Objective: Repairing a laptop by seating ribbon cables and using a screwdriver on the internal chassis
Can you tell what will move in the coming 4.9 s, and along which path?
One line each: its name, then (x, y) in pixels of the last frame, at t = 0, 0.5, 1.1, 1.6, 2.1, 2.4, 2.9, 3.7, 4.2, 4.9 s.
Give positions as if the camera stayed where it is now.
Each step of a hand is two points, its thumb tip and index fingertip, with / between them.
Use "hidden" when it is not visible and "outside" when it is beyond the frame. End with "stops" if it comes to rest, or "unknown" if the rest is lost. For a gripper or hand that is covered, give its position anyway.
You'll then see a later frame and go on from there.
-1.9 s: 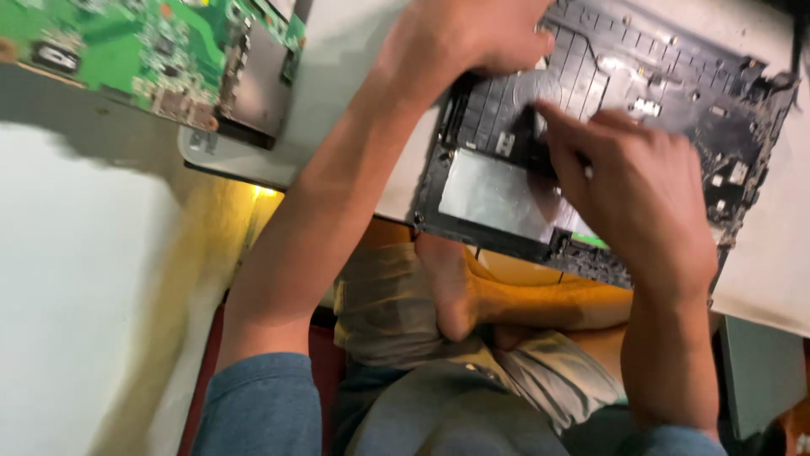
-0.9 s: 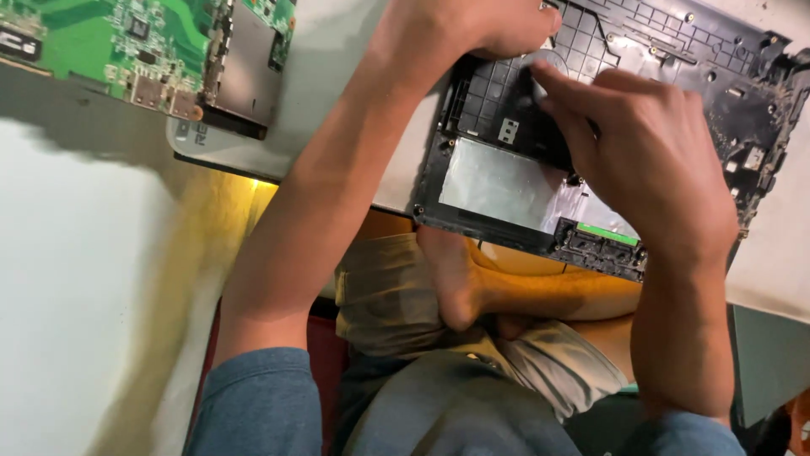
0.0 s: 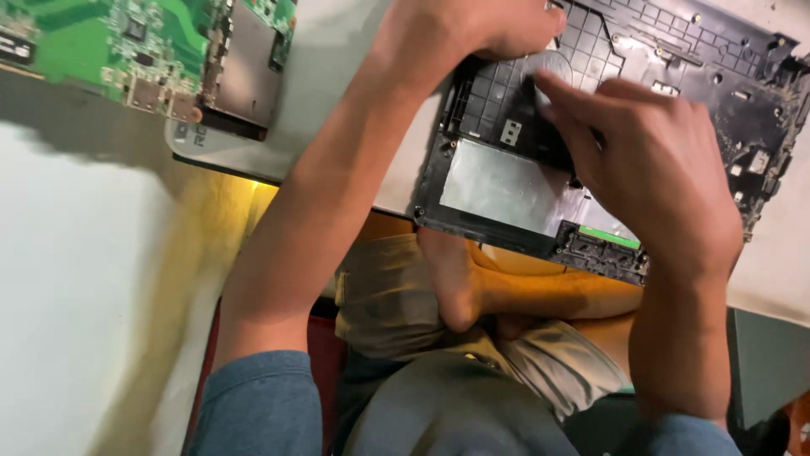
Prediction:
left hand: (550, 38)/(524, 40) (554, 17)/(517, 26) (554, 25)/outside (551, 20)/outside (553, 21)/outside (549, 18)/outside (556, 21)/outside (556, 18)/outside (560, 24)/outside (559, 21)/outside
right hand: (554, 113)/(538, 75) (553, 97)/(538, 57) (554, 99)/(538, 58) (566, 91)/(555, 50) (522, 129)/(535, 61) (510, 127)/(531, 66) (549, 153)/(530, 90) (562, 141)/(535, 79) (563, 161)/(545, 96) (586, 159)/(557, 102)

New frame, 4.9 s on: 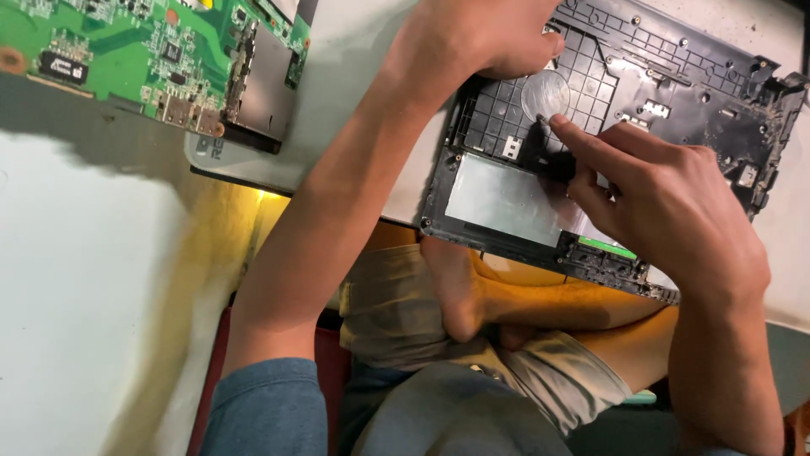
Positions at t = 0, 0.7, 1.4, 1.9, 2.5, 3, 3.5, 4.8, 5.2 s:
left hand: (555, 45)/(543, 23) (554, 48)/(572, 6) (554, 44)/(527, 30) (552, 47)/(570, 0) (556, 41)/outside (550, 42)/outside (557, 45)/outside (554, 40)/outside (584, 132)/outside
right hand: (584, 173)/(556, 119) (562, 162)/(542, 105) (562, 156)/(538, 105) (559, 148)/(537, 99) (565, 155)/(537, 104) (563, 171)/(543, 118) (575, 166)/(548, 115) (571, 162)/(547, 112) (657, 130)/(651, 69)

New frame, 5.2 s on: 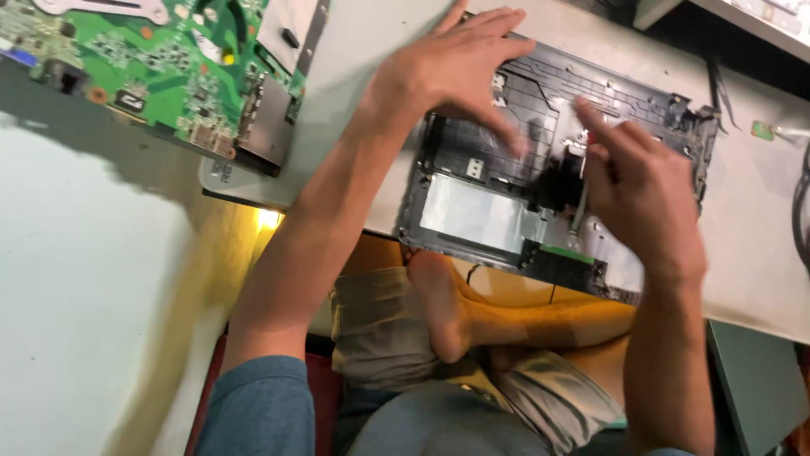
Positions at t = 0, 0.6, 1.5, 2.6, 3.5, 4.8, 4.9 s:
small red-handled screwdriver: (591, 139) (806, 141) (750, 157) (739, 160) (727, 162) (713, 158) (714, 156)
left hand: (531, 153)/(534, 39) outside (551, 203)/(529, 114) (539, 187)/(506, 99) (483, 164)/(460, 131) (528, 194)/(508, 119) (525, 204)/(522, 134)
right hand: (595, 152)/(583, 104) (792, 153)/outside (744, 167)/(764, 118) (731, 170)/(747, 120) (719, 166)/(729, 122) (704, 163)/(717, 182) (709, 166)/(713, 170)

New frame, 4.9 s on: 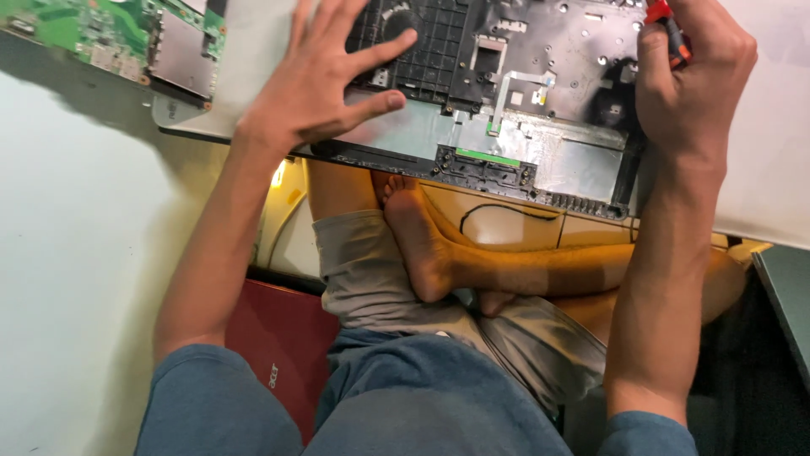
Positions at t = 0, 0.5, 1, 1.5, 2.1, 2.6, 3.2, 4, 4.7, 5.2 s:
small red-handled screwdriver: (663, 20) (665, 18) (639, 15) (441, 43) (449, 17) (456, 9) outside (482, 31) (524, 64) (683, 104)
left hand: (402, 92)/(412, 27) (392, 63)/outside outside outside outside outside outside (356, 1)/outside (393, 64)/outside (411, 94)/(424, 27)
right hand: (659, 35)/(665, 39) (657, 29)/outside (633, 28)/outside (427, 43)/(412, 10) (433, 20)/outside (436, 23)/outside (419, 19)/outside (426, 59)/(402, 33) (498, 57)/(488, 30) (674, 85)/(682, 52)

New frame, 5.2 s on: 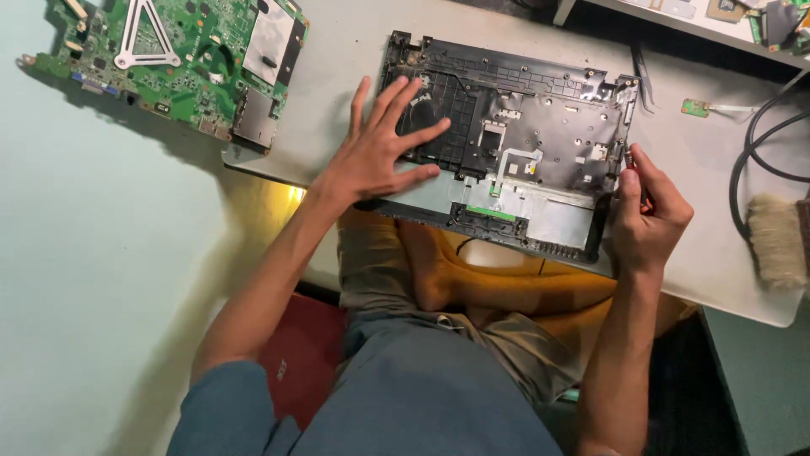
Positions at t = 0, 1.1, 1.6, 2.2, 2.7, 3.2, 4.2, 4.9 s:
small red-handled screwdriver: (637, 187) (621, 191) (624, 190) (638, 160) (645, 133) (643, 129) (639, 122) (637, 123)
left hand: (438, 167)/(449, 115) (432, 166)/(447, 130) (443, 166)/(445, 114) (431, 121)/(423, 121) (617, 118)/(615, 53) (611, 120)/(619, 68) stops
right hand: (630, 174)/(636, 151) (614, 179)/(617, 155) (615, 178)/(619, 153) (633, 167)/(647, 136) (636, 120)/(638, 98) (632, 106)/(640, 108) (625, 114)/(628, 101) (621, 112)/(624, 97)

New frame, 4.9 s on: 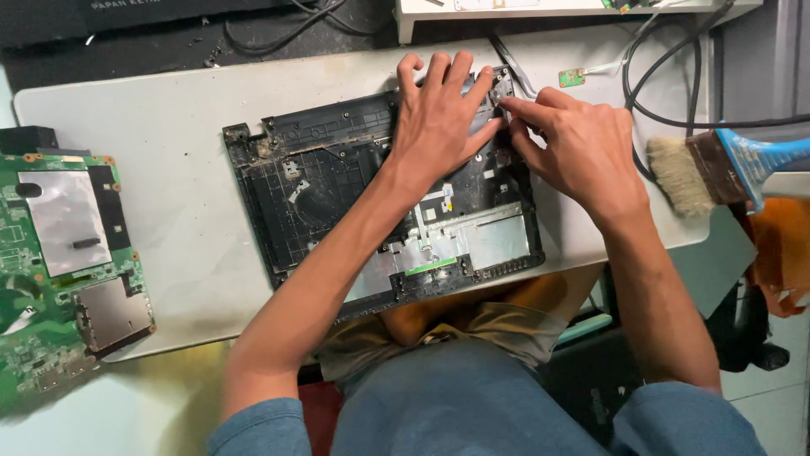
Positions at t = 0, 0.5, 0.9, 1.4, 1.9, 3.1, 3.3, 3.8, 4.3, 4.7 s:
small red-handled screwdriver: (529, 125) (520, 123) (519, 123) (521, 124) (528, 123) (527, 138) (540, 117) (519, 112) (503, 111) hidden
right hand: (510, 122)/(505, 101) (505, 120)/(502, 101) (509, 121)/(501, 93) (508, 120)/(501, 95) (511, 120)/(505, 102) (510, 129)/(503, 108) (533, 119)/(523, 95) (518, 122)/(529, 117) (517, 121)/(519, 118) (519, 109)/(540, 117)

